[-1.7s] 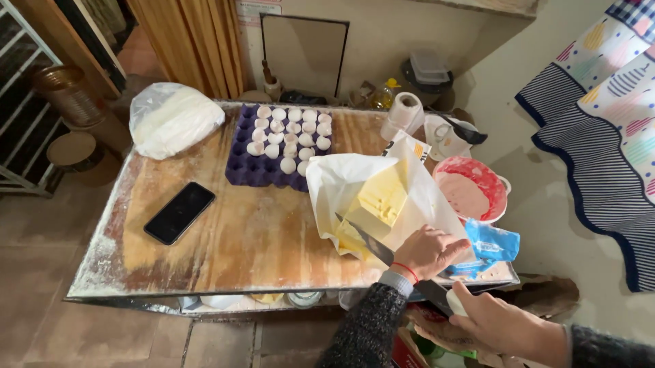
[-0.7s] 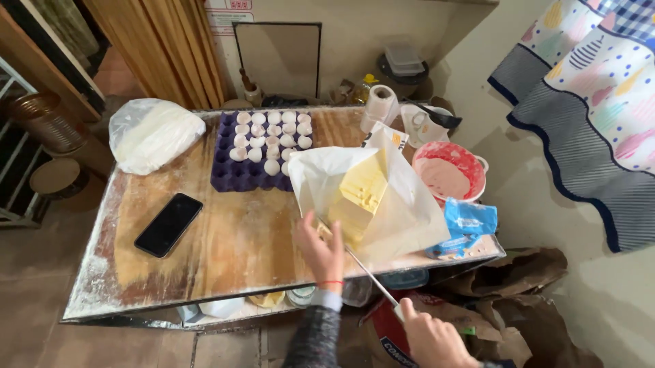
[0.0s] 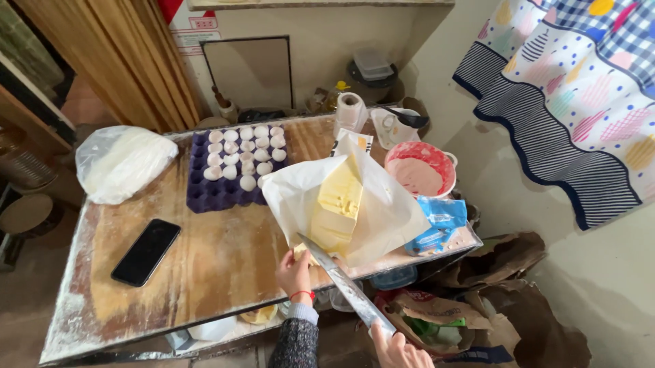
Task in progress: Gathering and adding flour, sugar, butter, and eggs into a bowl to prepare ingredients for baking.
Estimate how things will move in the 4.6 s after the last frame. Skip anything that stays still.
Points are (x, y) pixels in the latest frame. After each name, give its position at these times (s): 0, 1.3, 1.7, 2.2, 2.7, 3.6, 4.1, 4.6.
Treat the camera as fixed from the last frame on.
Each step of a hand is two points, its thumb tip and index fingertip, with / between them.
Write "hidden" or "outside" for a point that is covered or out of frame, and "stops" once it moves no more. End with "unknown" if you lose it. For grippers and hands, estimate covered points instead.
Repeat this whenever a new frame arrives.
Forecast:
large knife with white handle: (348, 288) outside hidden hidden hidden hidden outside (406, 285)
slice of butter: (301, 252) outside hidden hidden hidden hidden hidden hidden
left hand: (306, 250)/(299, 246) outside unknown
right hand: (387, 338)/(378, 321) outside unknown

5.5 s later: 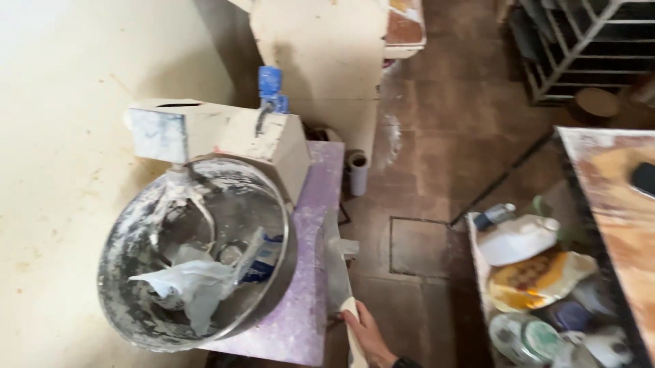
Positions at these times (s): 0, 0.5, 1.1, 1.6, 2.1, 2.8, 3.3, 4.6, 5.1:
large knife with white handle: (341, 284) (292, 270) hidden hidden hidden hidden hidden hidden hidden
right hand: (345, 310)/(344, 301) (290, 289)/(296, 275) outside outside outside outside outside outside outside

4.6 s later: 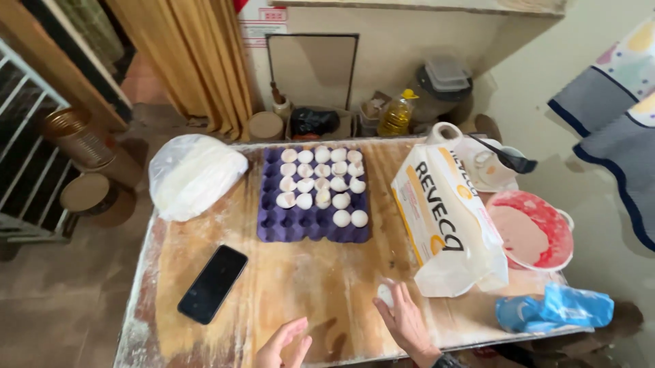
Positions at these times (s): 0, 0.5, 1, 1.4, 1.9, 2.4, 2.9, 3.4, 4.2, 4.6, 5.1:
white egg: (386, 294) (426, 312) outside hidden hidden hidden hidden hidden hidden hidden hidden
left hand: (307, 339)/(302, 321) (386, 332)/(384, 307) outside unknown
right hand: (378, 295)/(379, 283) (430, 312)/(426, 294) outside unknown

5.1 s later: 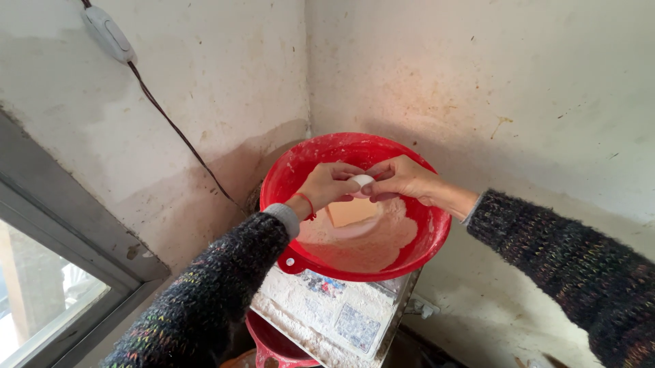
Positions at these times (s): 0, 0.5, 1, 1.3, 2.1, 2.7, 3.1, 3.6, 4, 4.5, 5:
white egg: (360, 184) (358, 186) (357, 187) (352, 190) (362, 179) (375, 160) (355, 160) (155, 323) hidden hidden hidden
left hand: (359, 186)/(362, 173) (361, 191)/(360, 177) (357, 194)/(356, 178) (356, 200)/(351, 185) (342, 180)/(352, 172) (337, 153)/(341, 128) (347, 169)/(351, 146) outside/(23, 365) unknown
right hand: (367, 188)/(359, 181) (367, 190)/(359, 183) (362, 189)/(355, 183) (359, 201)/(353, 188) (372, 192)/(359, 166) (375, 174)/(375, 147) (351, 177)/(348, 151) (163, 356)/(139, 297) unknown

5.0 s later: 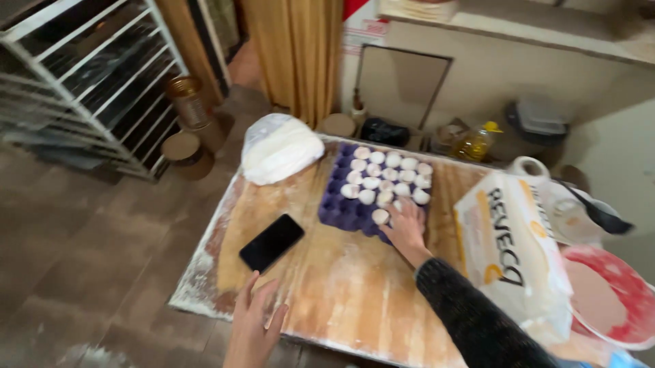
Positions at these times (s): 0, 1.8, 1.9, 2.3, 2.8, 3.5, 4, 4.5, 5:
small plastic jug of dark liquid: hidden (251, 294) (251, 294) (251, 294) (248, 316) outside hidden hidden hidden
small white jug cap: hidden (246, 283) (246, 283) (246, 283) (248, 301) outside hidden hidden hidden
left hand: (284, 307)/(274, 282) outside outside unknown
right hand: (382, 228)/(388, 203) (244, 362)/(237, 349) (250, 334)/(249, 327) (256, 284)/(262, 281) (256, 314)/(261, 310) outside unknown

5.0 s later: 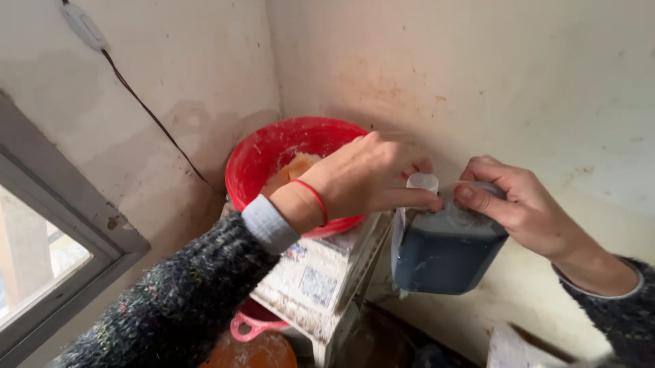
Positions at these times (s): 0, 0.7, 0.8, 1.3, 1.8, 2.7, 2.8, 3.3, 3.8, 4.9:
small plastic jug of dark liquid: (447, 243) (399, 128) (387, 117) (354, 115) (337, 112) (332, 115) (334, 115) (338, 109) (344, 107) (331, 120)
small white jug cap: (422, 185) (364, 34) (350, 26) (310, 36) (290, 55) (263, 81) (263, 85) (264, 92) (267, 94) (273, 119)
left hand: (436, 207)/(433, 178) (378, 73)/(387, 60) (377, 69)/(358, 51) (326, 70)/(342, 61) (316, 43)/(299, 58) (285, 111)/(285, 97) (285, 114)/(285, 101) (289, 120)/(291, 105) (294, 122)/(294, 109) (290, 137)/(290, 128)
right hand: (461, 189)/(462, 202) (407, 69)/(410, 90) (394, 59)/(396, 80) (356, 72)/(361, 82) (340, 73)/(343, 78) (317, 91)/(324, 91) (315, 94)/(324, 92) (312, 95)/(327, 91) (312, 98)/(324, 90) (334, 90)/(341, 87)

